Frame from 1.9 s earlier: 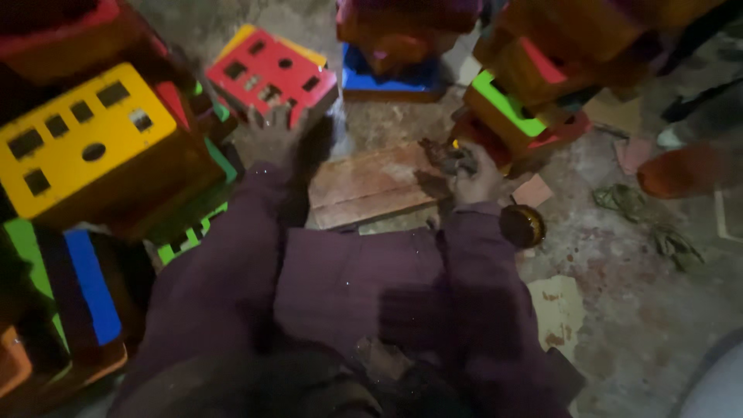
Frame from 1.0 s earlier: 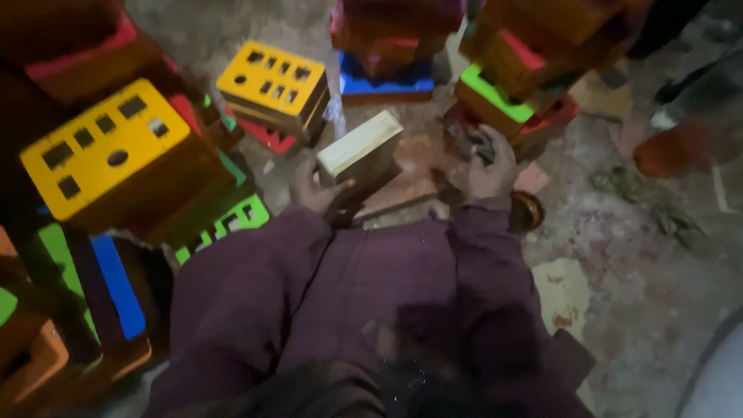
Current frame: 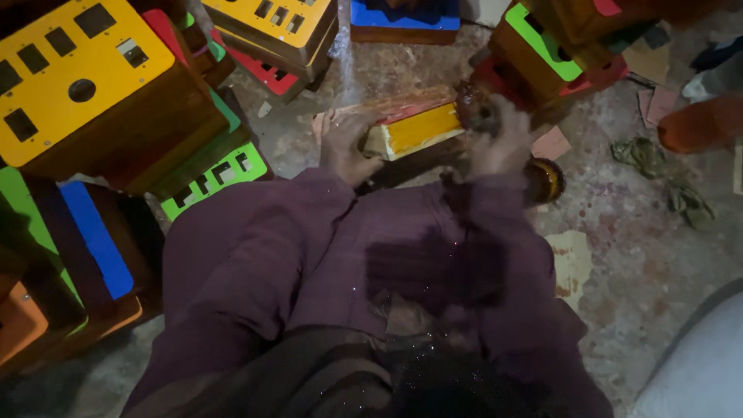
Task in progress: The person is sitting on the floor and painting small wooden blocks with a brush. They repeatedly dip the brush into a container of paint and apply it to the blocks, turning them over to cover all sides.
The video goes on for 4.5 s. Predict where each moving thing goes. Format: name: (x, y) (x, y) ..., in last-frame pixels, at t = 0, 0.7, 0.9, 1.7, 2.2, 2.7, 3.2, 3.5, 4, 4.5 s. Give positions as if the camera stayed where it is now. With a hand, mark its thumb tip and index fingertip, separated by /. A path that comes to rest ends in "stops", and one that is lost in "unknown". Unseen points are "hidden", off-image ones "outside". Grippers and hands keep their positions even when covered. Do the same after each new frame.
wooden switch box with red face: (418, 137) (408, 120) (397, 131) (358, 94) (391, 101) (366, 138) (388, 126) (391, 127) (375, 124) (378, 128)
paint-soaked rag applicator: (477, 110) (372, 138) (459, 108) (463, 109) (477, 92) (407, 126) (373, 132) (459, 114) (450, 115) (449, 117)
left hand: (378, 158)/(376, 119) (366, 140)/(362, 108) (364, 147)/(359, 108) (341, 112)/(320, 61) (385, 99)/(378, 17) (353, 155)/(315, 90) (350, 160)/(318, 101) (350, 157)/(316, 94) (332, 147)/(296, 83) (334, 151)/(308, 87)
right hand: (475, 131)/(485, 90) (416, 153)/(406, 121) (458, 127)/(459, 105) (480, 126)/(480, 93) (481, 111)/(491, 79) (426, 157)/(416, 113) (414, 154)/(408, 126) (457, 132)/(454, 101) (457, 136)/(460, 102) (457, 142)/(459, 109)

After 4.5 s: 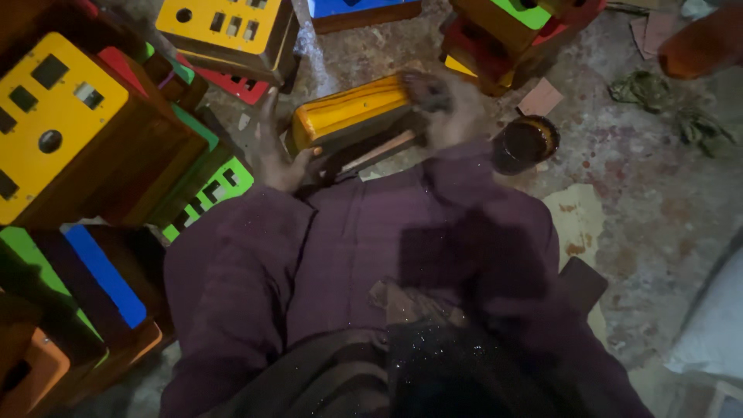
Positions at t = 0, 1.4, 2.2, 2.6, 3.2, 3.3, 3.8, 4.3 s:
wooden switch box with red face: (354, 118) (312, 112) (377, 114) (386, 121) (373, 113) (379, 113) (384, 119) (362, 111)
paint-soaked rag applicator: (425, 92) (407, 77) (407, 93) (400, 103) (402, 107) (460, 99) (447, 82) (430, 100)
left hand: (316, 150)/(274, 92) (361, 91)/(353, 61) (354, 148)/(332, 112) (366, 153)/(346, 119) (349, 146)/(326, 109) (350, 147)/(327, 109) (342, 150)/(323, 111) (328, 141)/(300, 109)
right hand: (438, 116)/(433, 81) (415, 88)/(415, 62) (415, 127)/(402, 93) (428, 123)/(413, 87) (418, 146)/(414, 107) (449, 120)/(452, 84) (457, 107)/(452, 74) (454, 123)/(445, 82)

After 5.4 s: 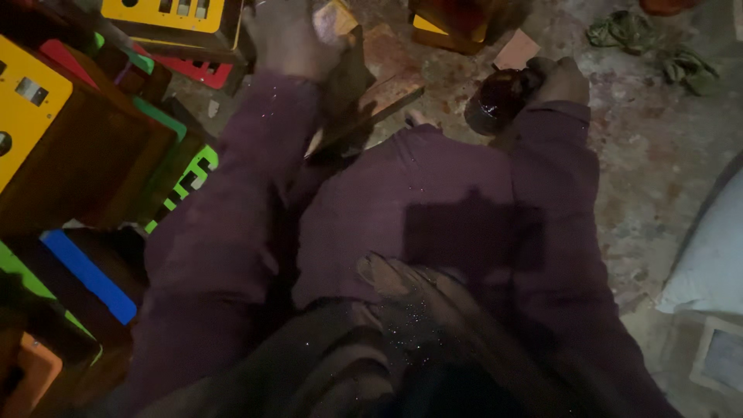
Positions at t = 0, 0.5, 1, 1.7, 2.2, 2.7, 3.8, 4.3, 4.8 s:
wooden switch box with red face: (340, 58) (348, 59) (345, 83) (355, 79) (362, 74) (360, 69) (354, 85) (359, 64) (340, 81)
paint-soaked rag applicator: (517, 84) (521, 84) (538, 75) (553, 104) (563, 99) (573, 61) (362, 78) (339, 95) (354, 77)
left hand: (341, 40)/outside (340, 45)/outside (312, 116)/(247, 51) (329, 115)/(268, 49) (338, 116)/(277, 46) (348, 111)/(288, 43) (348, 117)/(281, 50) (337, 107)/(257, 48) (310, 128)/(271, 56)
right hand: (533, 83)/(536, 66) (538, 88)/(533, 64) (547, 67)/(558, 55) (575, 97)/(565, 85) (587, 77)/(577, 75) (574, 75)/(575, 65) (411, 92)/(394, 59) (394, 119)/(372, 81) (392, 102)/(372, 61)

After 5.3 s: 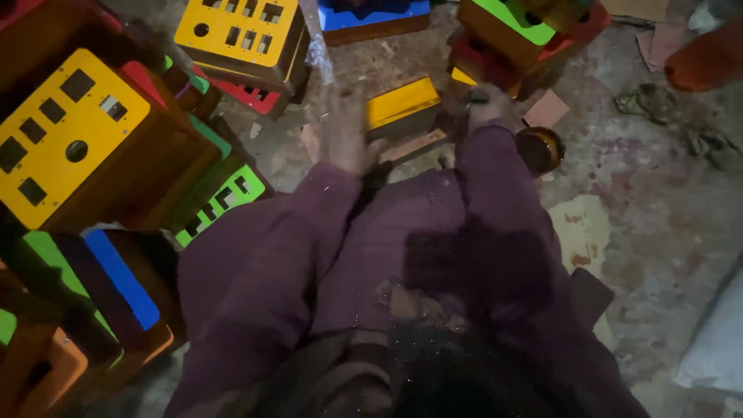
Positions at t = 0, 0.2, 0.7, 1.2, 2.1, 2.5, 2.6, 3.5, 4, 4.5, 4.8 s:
wooden switch box with red face: (392, 111) (358, 121) (365, 131) (361, 141) (96, 47) (10, 128) (36, 118) stops
wooden switch box with yellow face: (237, 29) (237, 29) (237, 29) (237, 29) (237, 29) (237, 29) (237, 29) (253, 42) (363, 98) (377, 112) (396, 123)
paint-soaked rag applicator: (467, 98) (451, 86) (400, 108) (413, 114) (477, 73) (478, 75) (482, 76) (463, 88) (488, 75) (453, 90) (391, 121)
left hand: (385, 146)/(362, 82) (410, 113)/(396, 66) (355, 141)/(324, 108) (356, 156)/(326, 120) (129, 113)/(33, 64) (207, 96)/(193, 89) (249, 95)/(244, 94) (290, 80)/(303, 56) (336, 98)/(294, 51) (358, 148)/(336, 113) (366, 153)/(351, 119)
right hand: (474, 90)/(471, 73) (468, 95)/(468, 69) (430, 137)/(422, 93) (426, 127)/(426, 93) (487, 71)/(490, 42) (488, 75)/(491, 47) (490, 79)/(493, 51) (472, 99)/(477, 72) (491, 81)/(502, 55) (451, 109)/(467, 77) (421, 137)/(407, 106)

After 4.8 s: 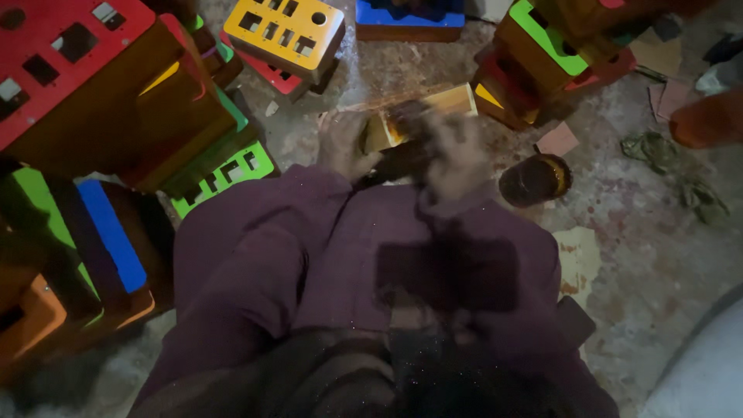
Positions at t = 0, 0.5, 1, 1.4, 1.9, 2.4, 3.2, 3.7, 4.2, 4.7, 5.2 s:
wooden switch box with yellow face: (420, 125) (430, 123) (417, 110) (413, 119) (407, 127) (388, 99) (402, 132) (383, 133) (385, 130) (390, 131) (379, 127)
paint-soaked rag applicator: (416, 123) (396, 130) (380, 141) (456, 115) (476, 128) (481, 110) (431, 99) (424, 114) (442, 116) (451, 114) (455, 128)
left hand: (380, 151)/(372, 114) (381, 158)/(374, 119) (369, 141)/(364, 111) (380, 152)/(364, 110) (364, 147)/(355, 105) (357, 128)/(329, 73) (365, 140)/(342, 61) (353, 154)/(317, 90) (356, 155)/(322, 88) (355, 156)/(325, 89) (323, 148)/(310, 84)
right hand: (442, 144)/(435, 110) (447, 147)/(434, 115) (418, 171)/(400, 135) (467, 156)/(469, 112) (479, 130)/(484, 105) (499, 124)/(499, 94) (449, 127)/(452, 90) (443, 143)/(426, 108) (455, 143)/(458, 111) (462, 140)/(465, 104) (466, 122)/(463, 99)

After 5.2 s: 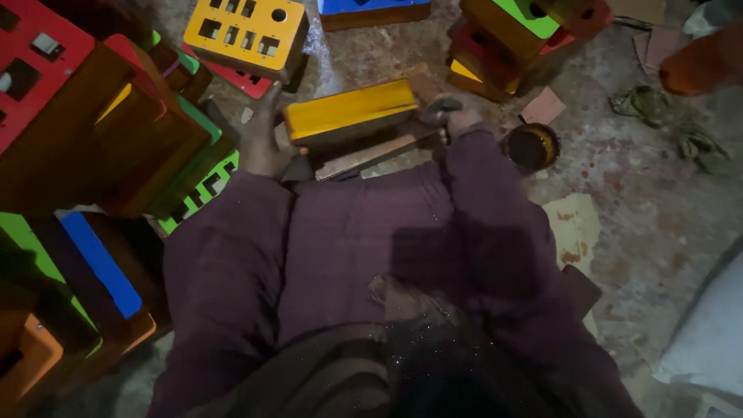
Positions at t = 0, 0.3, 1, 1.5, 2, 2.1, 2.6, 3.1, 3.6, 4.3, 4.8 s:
wooden switch box with yellow face: (352, 120) (344, 114) (327, 105) (371, 100) (369, 118) (376, 118) (360, 107) (366, 123) (345, 108) (364, 92) (359, 118)
paint-soaked rag applicator: (437, 108) (421, 87) (405, 80) (355, 119) (384, 112) (441, 89) (441, 95) (438, 91) (425, 92) (435, 79) (440, 100)
left hand: (304, 147)/(279, 85) (302, 146)/(266, 81) (354, 98)/(346, 69) (349, 135)/(322, 97) (355, 144)/(334, 109) (357, 146)/(330, 107) (346, 138)/(311, 103) (339, 145)/(317, 107) (326, 138)/(293, 98) (358, 94)/(351, 8) (328, 148)/(270, 82)
right hand: (447, 100)/(441, 77) (437, 91)/(431, 68) (425, 92)/(417, 65) (405, 138)/(385, 99) (413, 132)/(411, 98) (440, 111)/(446, 73) (453, 123)/(451, 75) (440, 112)/(440, 82) (442, 107)/(434, 75) (457, 99)/(452, 58) (446, 115)/(440, 77)

